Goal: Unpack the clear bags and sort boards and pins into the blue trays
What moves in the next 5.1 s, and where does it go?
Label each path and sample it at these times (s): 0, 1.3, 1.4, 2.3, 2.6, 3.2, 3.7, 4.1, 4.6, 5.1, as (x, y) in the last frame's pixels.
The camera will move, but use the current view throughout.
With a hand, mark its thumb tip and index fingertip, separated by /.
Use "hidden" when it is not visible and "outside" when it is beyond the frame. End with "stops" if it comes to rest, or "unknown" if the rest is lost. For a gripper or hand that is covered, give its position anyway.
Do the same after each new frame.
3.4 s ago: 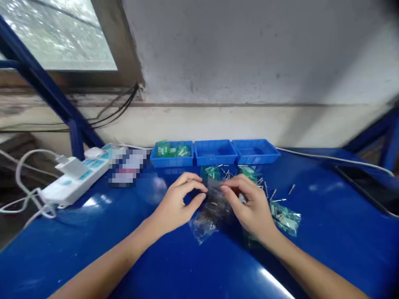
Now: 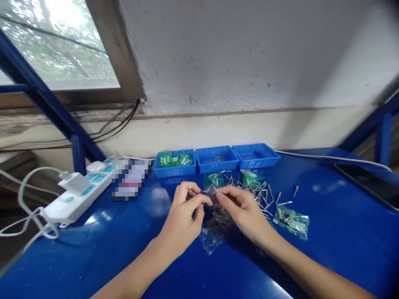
small clear bag of pins: (211, 195) (250, 131) (219, 150) hidden hidden hidden hidden hidden hidden hidden
small clear bag of pins: hidden hidden hidden (203, 186) (200, 188) (199, 191) (207, 196) (200, 190) (207, 192) (375, 98)
left hand: (198, 203)/(210, 206) (212, 213)/(211, 200) (209, 209)/(209, 201) (194, 185)/(202, 202) (195, 190)/(195, 188) (191, 184)/(201, 192) (197, 195)/(202, 200) (189, 184)/(201, 188) (200, 193)/(203, 192) (218, 218)/(213, 201)
right hand: (218, 192)/(215, 202) (254, 145)/(252, 139) (230, 159)/(228, 153) (215, 189)/(207, 186) (208, 195)/(203, 193) (212, 197)/(204, 192) (215, 182)/(214, 207) (218, 194)/(205, 190) (213, 193)/(210, 191) (362, 119)/(354, 116)

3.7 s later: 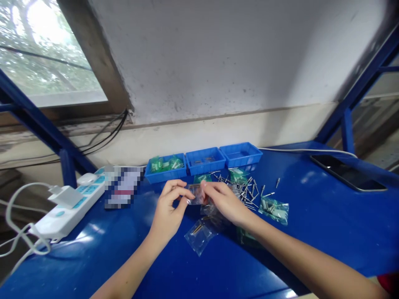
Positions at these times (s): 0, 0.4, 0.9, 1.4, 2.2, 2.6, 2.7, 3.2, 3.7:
small clear bag of pins: (195, 194) (190, 189) (196, 191) (310, 100) hidden hidden hidden hidden hidden
small clear bag of pins: hidden hidden hidden hidden (201, 204) (193, 194) (194, 193) (193, 191) (194, 199)
left hand: (187, 195)/(191, 199) (178, 185)/(191, 188) (190, 192)/(193, 192) (208, 214)/(204, 200) (197, 209)/(200, 192) (190, 196)/(187, 194) (189, 192)/(187, 191) (191, 192)/(185, 182) (184, 194)/(191, 201)
right hand: (201, 181)/(202, 203) (205, 192)/(194, 189) (200, 191)/(198, 190) (304, 117)/(300, 115) (204, 207)/(203, 202) (201, 198)/(202, 202) (199, 200)/(200, 203) (203, 198)/(201, 199) (198, 196)/(205, 197)

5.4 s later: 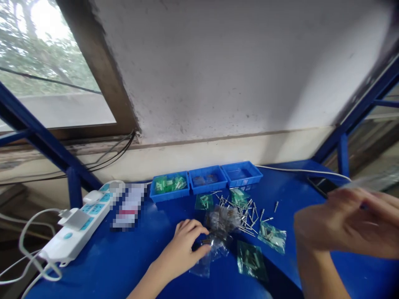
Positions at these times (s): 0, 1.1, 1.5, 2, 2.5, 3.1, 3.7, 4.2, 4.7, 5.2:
small clear bag of pins: hidden (193, 219) (198, 222) (198, 229) (202, 228) (201, 232) (199, 232) (199, 231) (199, 228) (202, 223)
left hand: (207, 246)/(209, 236) (190, 220)/(188, 222) (193, 221)/(194, 222) (195, 229)/(197, 230) (200, 232)/(198, 230) (191, 229)/(193, 232) (195, 225)/(196, 226) (195, 227)/(195, 226) (196, 227)/(194, 220) (198, 229)/(196, 222)
right hand: (310, 185)/(324, 176) (195, 217)/(198, 223) (203, 220)/(203, 224) (203, 224)/(201, 229) (206, 231)/(204, 234) (207, 219)/(204, 224) (206, 238)/(195, 238) (202, 232)/(199, 222) (205, 229)/(201, 222) (205, 223)/(203, 223)

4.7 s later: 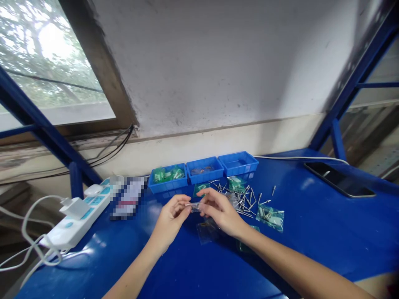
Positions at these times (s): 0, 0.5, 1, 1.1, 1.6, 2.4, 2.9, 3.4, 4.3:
small clear bag of pins: (195, 207) (198, 203) (193, 204) (194, 203) (259, 139) hidden hidden hidden hidden
small clear bag of pins: (207, 232) (207, 232) (207, 232) (207, 232) (207, 232) (197, 223) (196, 201) (191, 206) (193, 203)
left hand: (192, 207)/(190, 202) (194, 208)/(193, 203) (191, 205)/(187, 199) (192, 206)/(187, 200) (206, 235)/(203, 220) (190, 221)/(193, 216) (190, 212)/(195, 212) (186, 201)/(187, 203) (190, 202)/(190, 203)
right hand: (200, 206)/(197, 201) (201, 202)/(199, 203) (197, 204)/(195, 197) (197, 204)/(197, 202) (254, 153)/(254, 147) (198, 208)/(195, 202) (197, 197)/(197, 190) (201, 210)/(191, 207) (205, 205)/(196, 203)

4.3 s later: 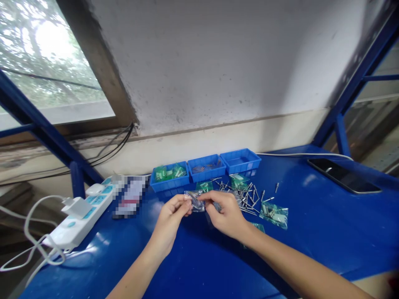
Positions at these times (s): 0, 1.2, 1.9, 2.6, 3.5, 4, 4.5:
small clear bag of pins: (195, 202) (196, 205) (196, 205) (195, 204) (225, 167) hidden hidden
left hand: (192, 201)/(192, 201) (194, 202)/(195, 205) (192, 206)/(192, 203) (192, 200)/(192, 201) (198, 210)/(199, 202) (207, 225)/(209, 225) (206, 221)/(204, 218)
right hand: (208, 203)/(199, 201) (195, 204)/(197, 201) (199, 204)/(197, 199) (200, 204)/(197, 200) (233, 179)/(233, 173) (242, 174)/(237, 168) (207, 198)/(206, 195)

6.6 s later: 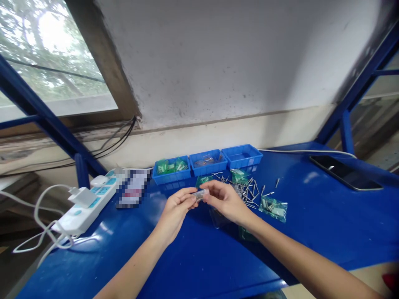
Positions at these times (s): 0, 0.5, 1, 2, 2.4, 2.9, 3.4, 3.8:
small clear bag of pins: (201, 195) (198, 196) (202, 196) (195, 200) (202, 200) (284, 124) hidden hidden
small clear bag of pins: hidden hidden hidden hidden hidden (219, 218) (210, 213) (206, 209)
left hand: (196, 196)/(197, 190) (193, 189)/(199, 197) (194, 198)/(197, 195) (193, 195)/(195, 199) (193, 201)/(201, 199) (209, 213)/(213, 208) (207, 221)/(210, 213) (207, 215)/(203, 198)
right hand: (203, 196)/(200, 190) (209, 196)/(203, 199) (204, 187)/(205, 193) (204, 205)/(196, 205) (203, 191)/(201, 195) (270, 143)/(271, 128) (229, 169)/(228, 168) (207, 197)/(205, 191)

